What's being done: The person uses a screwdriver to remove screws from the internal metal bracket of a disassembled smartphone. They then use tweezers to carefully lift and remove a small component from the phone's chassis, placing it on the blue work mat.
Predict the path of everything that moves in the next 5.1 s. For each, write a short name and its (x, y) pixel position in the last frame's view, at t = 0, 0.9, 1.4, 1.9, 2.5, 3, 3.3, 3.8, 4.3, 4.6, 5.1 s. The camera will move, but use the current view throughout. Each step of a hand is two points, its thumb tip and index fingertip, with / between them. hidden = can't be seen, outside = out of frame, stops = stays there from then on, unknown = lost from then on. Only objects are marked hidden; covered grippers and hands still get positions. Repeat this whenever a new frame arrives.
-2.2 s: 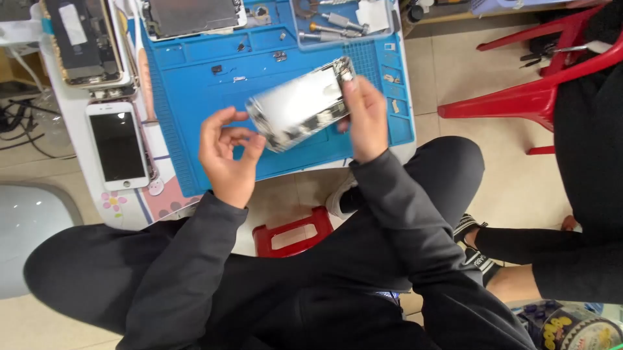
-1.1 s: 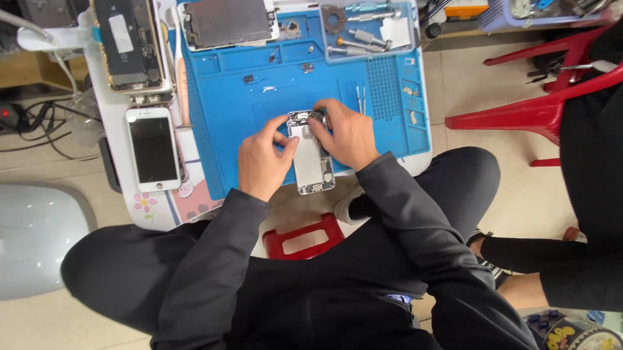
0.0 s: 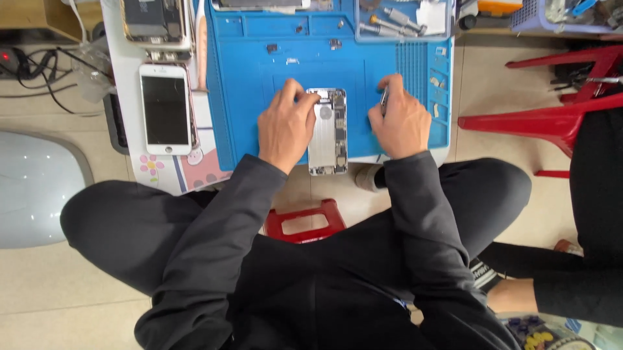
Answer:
open silver phone chassis: (327, 131) (327, 131) (327, 131) (327, 131) (327, 131) (327, 131) (326, 135) (320, 131) (317, 119) stops
curved metal tweezers: (385, 99) (362, 124) (382, 111) (373, 91) (390, 89) (413, 97) (452, 66) (368, 90) (363, 65) (355, 59) (352, 57)
left hand: (310, 105)/(316, 102) (312, 105)/(311, 101) (308, 99)/(305, 103) (306, 96)/(300, 101) (304, 97)/(300, 102) (310, 110)/(307, 103) (338, 141)/(324, 103) (342, 177)/(341, 129) (336, 161)/(340, 123) (337, 159)/(338, 121) (319, 152)/(329, 150)
right hand: (384, 108)/(383, 90) (368, 123)/(367, 109) (377, 110)/(372, 106) (369, 99)/(369, 100) (381, 90)/(378, 83) (403, 95)/(403, 87) (417, 74)/(418, 64) (356, 92)/(356, 88) (345, 62)/(342, 60) (337, 58)/(335, 60) (335, 59)/(333, 58)

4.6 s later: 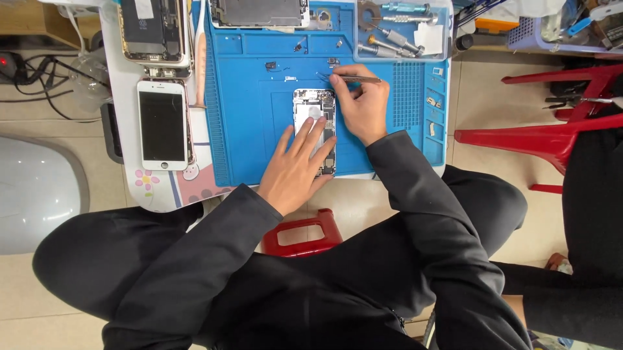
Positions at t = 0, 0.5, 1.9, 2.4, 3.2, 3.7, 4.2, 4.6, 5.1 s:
curved metal tweezers: (352, 78) (349, 76) (376, 112) (385, 106) (368, 120) stops
silver precision screwdriver: (407, 18) (407, 18) (407, 18) (407, 18) (396, 28) (553, 24) (397, 103) (385, 102) (403, 92)
left hand: (333, 174)/(335, 137) (315, 166)/(325, 165) (325, 122)/(330, 122) (320, 116)/(326, 113) (322, 126)/(325, 118) (315, 75)/(314, 69) (318, 130)/(323, 126) (325, 122)/(322, 119) (320, 113)/(323, 111)
right hand: (335, 76)/(332, 77) (333, 77)/(331, 75) (350, 116)/(346, 118) (389, 105)/(383, 97) (406, 33)/(408, 26) (545, 1)/outside (386, 96)/(385, 103) (368, 98)/(369, 100) (378, 88)/(368, 96)

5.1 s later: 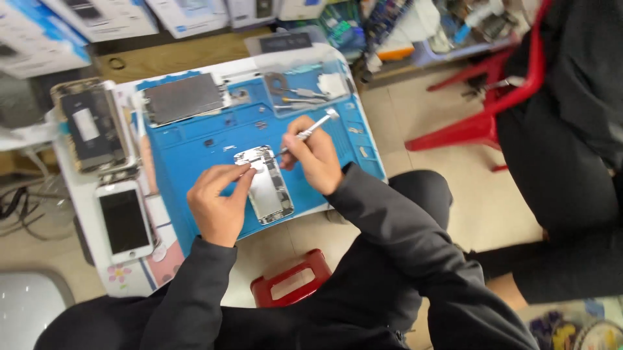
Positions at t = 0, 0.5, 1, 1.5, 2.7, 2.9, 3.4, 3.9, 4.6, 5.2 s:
silver precision screwdriver: (310, 131) (319, 132) (300, 146) (298, 146) (297, 145) (301, 147) (295, 140) (289, 138) (287, 131) (274, 135)
left hand: (249, 167)/(250, 165) (249, 168)/(249, 164) (251, 165)/(250, 162) (255, 166)/(250, 164) (261, 167)/(260, 168) (266, 169)/(265, 170) (262, 163)/(261, 163) (257, 163)/(257, 161) (260, 178)/(235, 156) (260, 176)/(244, 162)
right hand: (288, 134)/(285, 142) (298, 129)/(294, 131) (278, 148)/(278, 154) (278, 147)/(277, 153) (281, 147)/(279, 155) (286, 151)/(283, 157) (279, 144)/(276, 150) (271, 144)/(269, 151) (270, 133)/(272, 139) (256, 142)/(261, 143)

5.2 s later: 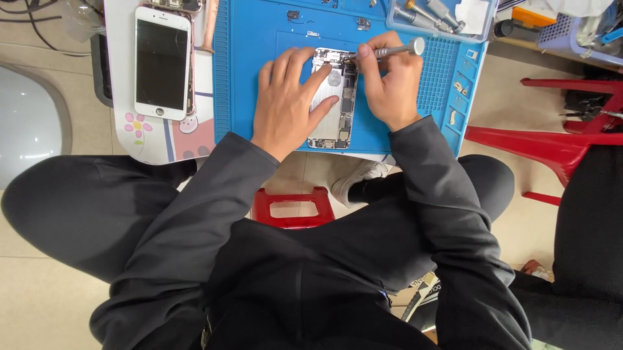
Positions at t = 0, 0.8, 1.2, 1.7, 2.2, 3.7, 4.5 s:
silver precision screwdriver: (387, 52) (386, 51) (384, 52) (388, 53) (389, 51) (381, 43) (369, 36)
right hand: (362, 49)/(361, 55) (358, 52)/(359, 53) (357, 50)/(361, 57) (362, 52)/(362, 58) (362, 52)/(361, 55) (354, 47)/(355, 57) (342, 48)/(347, 43)

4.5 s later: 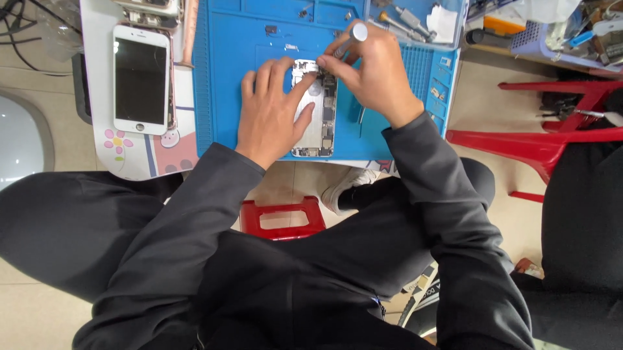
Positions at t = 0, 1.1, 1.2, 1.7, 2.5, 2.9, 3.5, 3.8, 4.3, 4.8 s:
silver precision screwdriver: (345, 46) (345, 44) (341, 42) (341, 48) (339, 48) (342, 46) (339, 48) (340, 52) (358, 47) (358, 49)
left hand: (311, 100)/(310, 75) (311, 102)/(310, 76) (309, 101)/(310, 75) (311, 101)/(309, 75) (311, 100)/(309, 73) (311, 99)/(310, 72) (310, 100)/(310, 73) (313, 99)/(312, 70) (319, 90)/(310, 71) (317, 84)/(312, 85)
right hand: (320, 58)/(324, 53) (333, 54)/(350, 21) (344, 42)/(349, 11) (347, 41)/(354, 13) (345, 41)/(357, 18) (348, 38)/(357, 17) (338, 49)/(349, 21) (346, 47)/(358, 21) (370, 38)/(391, 6) (371, 38)/(393, 8)

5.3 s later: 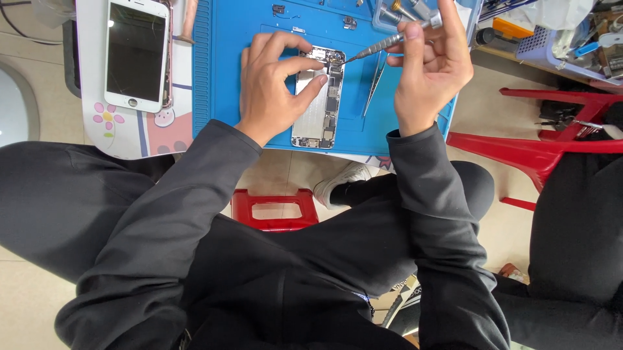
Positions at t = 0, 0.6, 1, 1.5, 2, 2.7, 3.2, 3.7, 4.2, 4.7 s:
silver precision screwdriver: (392, 41) (381, 48) (384, 71) (374, 69) (374, 69) (416, 85) (430, 89) (422, 96) (418, 98) (413, 92)
left hand: (326, 75)/(322, 70) (318, 83)/(320, 64) (321, 82)/(321, 66) (322, 82)/(320, 65) (327, 79)/(324, 78) (324, 79)/(322, 83) (341, 94)/(346, 99) stops
right hand: (415, 27)/outside (375, 41)/(419, 13) (360, 65)/(361, 62) (351, 64)/(346, 74) (352, 66)/(346, 72) (395, 75)/(385, 73) (412, 81)/(392, 85) (403, 86)/(389, 93) (394, 89)/(384, 96) (390, 85)/(380, 91)

